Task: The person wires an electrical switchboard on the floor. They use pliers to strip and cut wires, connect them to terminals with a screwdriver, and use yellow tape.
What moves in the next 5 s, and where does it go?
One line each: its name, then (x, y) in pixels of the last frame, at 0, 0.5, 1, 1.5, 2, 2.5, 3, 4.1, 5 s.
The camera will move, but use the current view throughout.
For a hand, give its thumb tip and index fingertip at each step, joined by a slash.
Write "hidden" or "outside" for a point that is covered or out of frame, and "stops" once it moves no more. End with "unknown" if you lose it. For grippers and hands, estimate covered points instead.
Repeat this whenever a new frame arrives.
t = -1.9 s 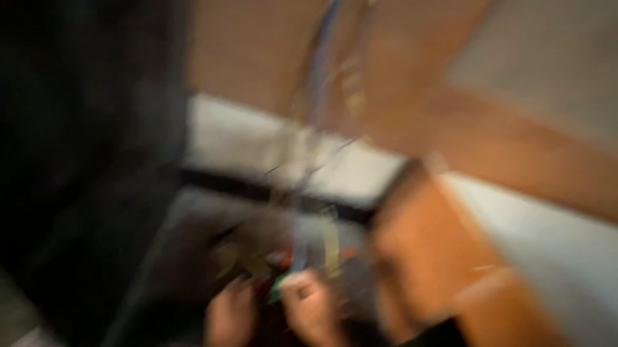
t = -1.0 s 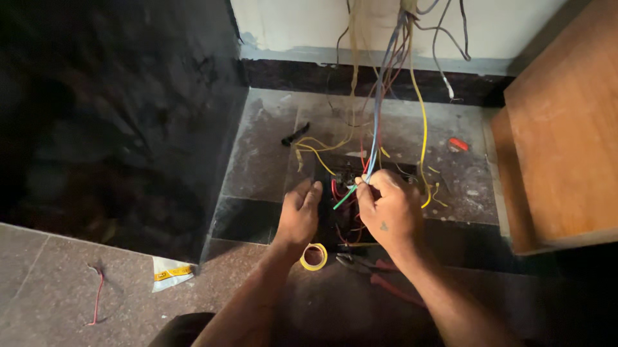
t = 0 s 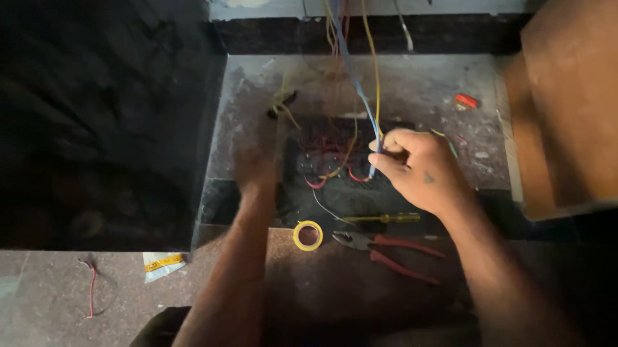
bunch of blue wires: (365, 104) (329, 98) (312, 94) (302, 97) (293, 92) (285, 91) (290, 93) (302, 92) (302, 90)
red-handled pliers: (377, 248) (377, 248) (377, 248) (377, 248) (378, 240) (382, 198) (377, 192) (380, 185) (377, 186)
left hand: (270, 158)/(265, 151) (336, 188)/(343, 158) (345, 184)/(347, 181) (342, 167)/(333, 169) (350, 154)/(341, 151) (340, 146)/(330, 150) (347, 150)/(341, 150) (350, 144)/(346, 146) (350, 150)/(348, 153)
right hand: (373, 157)/(378, 150) (355, 206)/(359, 202) (393, 201)/(377, 194) (381, 260)/(389, 241) (372, 260)/(372, 252) (374, 214)/(366, 218) (365, 204)/(364, 218) (367, 188)/(367, 214) (365, 193)/(355, 198)

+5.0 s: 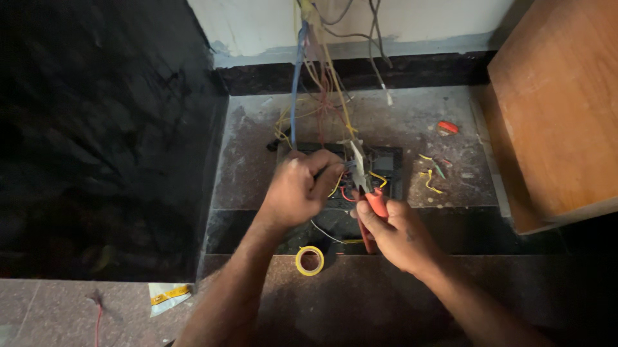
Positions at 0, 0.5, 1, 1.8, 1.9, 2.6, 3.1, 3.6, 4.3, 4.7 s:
red-handled pliers: (370, 200) (367, 205) (374, 202) (372, 199) (373, 200) (378, 198) (378, 200) (376, 200) (386, 187) (402, 187)
left hand: (339, 168)/(338, 170) (337, 172)/(340, 174) (338, 165)/(339, 170) (338, 161)/(338, 165) (338, 161)/(338, 165) (342, 167)/(343, 174) (339, 166)/(343, 172) (338, 165)/(344, 171) (340, 161)/(342, 168) (350, 166)/(355, 169)
right hand: (358, 206)/(350, 212) (345, 212)/(356, 233) (363, 208)/(364, 226) (360, 201)/(356, 217) (361, 202)/(358, 211) (362, 200)/(357, 211) (364, 200)/(361, 202) (363, 205)/(356, 202) (365, 196)/(375, 194) (382, 190)/(391, 187)

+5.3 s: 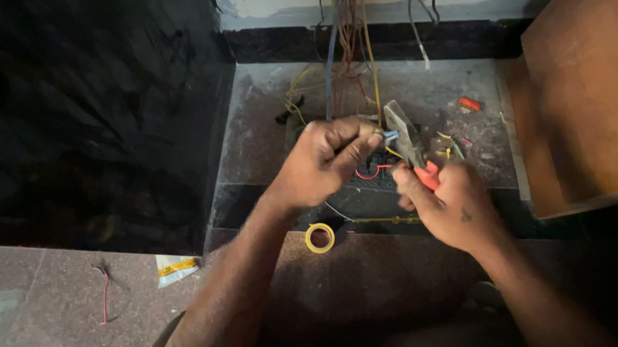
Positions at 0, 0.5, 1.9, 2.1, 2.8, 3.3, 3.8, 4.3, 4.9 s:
bunch of blue wires: (328, 89) (327, 90) (309, 80) (309, 75) (317, 66) (317, 71) (318, 75) (318, 78) (319, 90)
red-handled pliers: (421, 172) (410, 181) (456, 151) (457, 128) (390, 170) (393, 168) (389, 170) (396, 169) (399, 166)
left hand: (375, 142)/(384, 143) (373, 138)/(379, 146) (358, 132)/(356, 118) (335, 146)/(359, 119) (358, 132)/(342, 124) (356, 140)/(346, 130) (356, 140)/(356, 133) (358, 141)/(355, 129) (366, 149)/(359, 150)
right hand: (395, 172)/(404, 189) (390, 179)/(390, 198) (447, 154)/(444, 151) (447, 153)/(440, 138) (388, 199)/(373, 185) (386, 196)/(374, 180) (383, 194)/(376, 184) (389, 183)/(402, 169) (390, 186)/(397, 190)

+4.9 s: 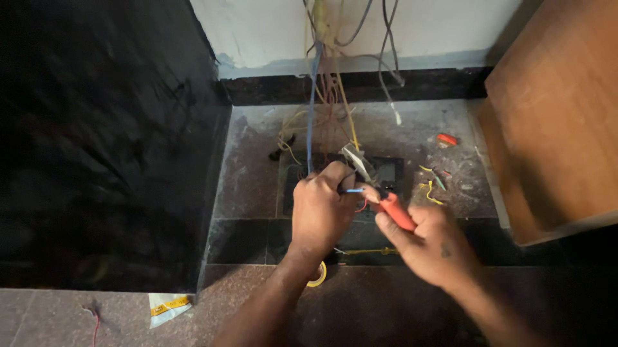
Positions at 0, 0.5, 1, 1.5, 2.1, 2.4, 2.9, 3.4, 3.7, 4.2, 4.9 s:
bunch of blue wires: (310, 135) (307, 133) (314, 123) (322, 121) (318, 120) (310, 121) (313, 128) (310, 132) (312, 138) (313, 137) (311, 119)
red-handled pliers: (386, 200) (390, 204) (389, 201) (382, 205) (384, 201) (384, 202) (382, 207) (383, 208) (386, 207) (383, 206) (399, 195)
left hand: (355, 186)/(349, 187) (360, 181)/(348, 172) (354, 173)/(343, 166) (349, 168)/(340, 168) (349, 170)/(339, 162) (338, 168)/(336, 165) (347, 182)/(345, 173) (346, 180)/(344, 175) (367, 206)/(353, 192) (347, 185)/(344, 185) (354, 161)/(343, 144)
right hand: (379, 220)/(386, 223) (379, 229)/(375, 228) (385, 226)/(373, 228) (378, 230)/(372, 223) (377, 226)/(374, 214) (377, 224)/(376, 213) (373, 224)/(376, 212) (378, 221)/(388, 206) (379, 225)/(382, 224) (374, 223)/(384, 229) (388, 214)/(379, 219)

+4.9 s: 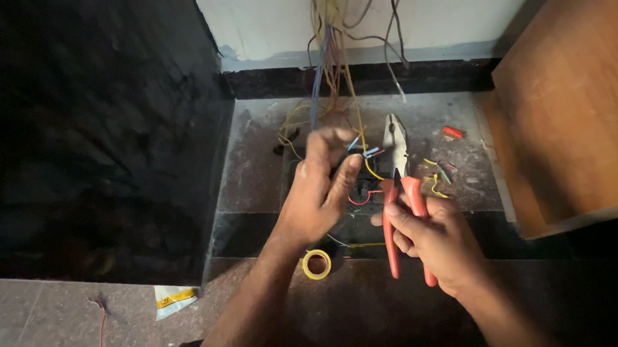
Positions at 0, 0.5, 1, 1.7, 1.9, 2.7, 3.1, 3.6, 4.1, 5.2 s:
bunch of blue wires: (314, 111) (329, 110) (325, 120) (318, 128) (319, 131) (310, 128) (320, 125) (317, 124) (319, 129) (313, 129)
red-handled pliers: (402, 189) (397, 191) (397, 198) (399, 197) (404, 197) (385, 209) (371, 264) (361, 267) stops
left hand: (357, 154)/(346, 136) (341, 155)/(342, 161) (362, 166)/(355, 171) (366, 174)/(355, 189) (394, 229)/(361, 185) (361, 169)/(349, 167) (373, 163)/(371, 159) (370, 166)/(366, 171) (373, 177)/(371, 176) (357, 188)/(365, 185)
right hand: (390, 208)/(381, 213) (380, 214)/(372, 222) (379, 214)/(385, 207) (387, 209)/(395, 209) (391, 214)/(398, 216) (375, 213)/(372, 223) (385, 272)/(387, 260) (361, 232)/(374, 215) (384, 185)/(393, 168) (389, 194)/(389, 200)

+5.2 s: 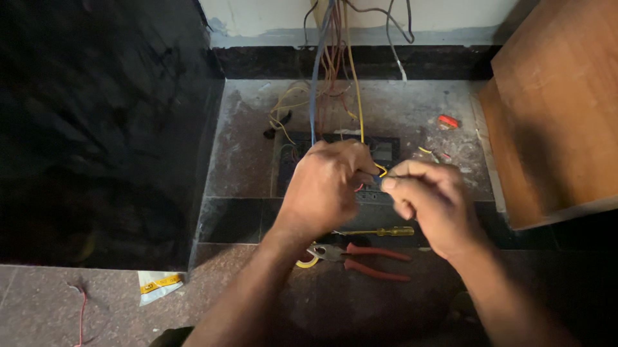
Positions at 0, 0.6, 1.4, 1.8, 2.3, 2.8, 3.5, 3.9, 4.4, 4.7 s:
bunch of blue wires: (313, 111) (311, 110) (307, 107) (312, 108) (307, 109) (314, 107) (314, 104) (313, 106) (307, 93) (300, 95)
left hand: (356, 176)/(365, 173) (357, 175)/(363, 173) (353, 167)/(353, 163) (351, 171)/(355, 169) (350, 168)/(356, 164) (356, 163)/(356, 165) (350, 158)/(355, 159) (355, 164)/(362, 162) (349, 143)/(347, 139) (344, 141)/(340, 132)
right hand: (389, 184)/(388, 190) (383, 184)/(390, 157) (373, 184)/(389, 152) (377, 180)/(382, 172) (379, 187)/(384, 162) (381, 165)/(389, 168) (380, 170)/(396, 151) (388, 167)/(382, 180) (381, 183)/(384, 174) (384, 232)/(390, 222)

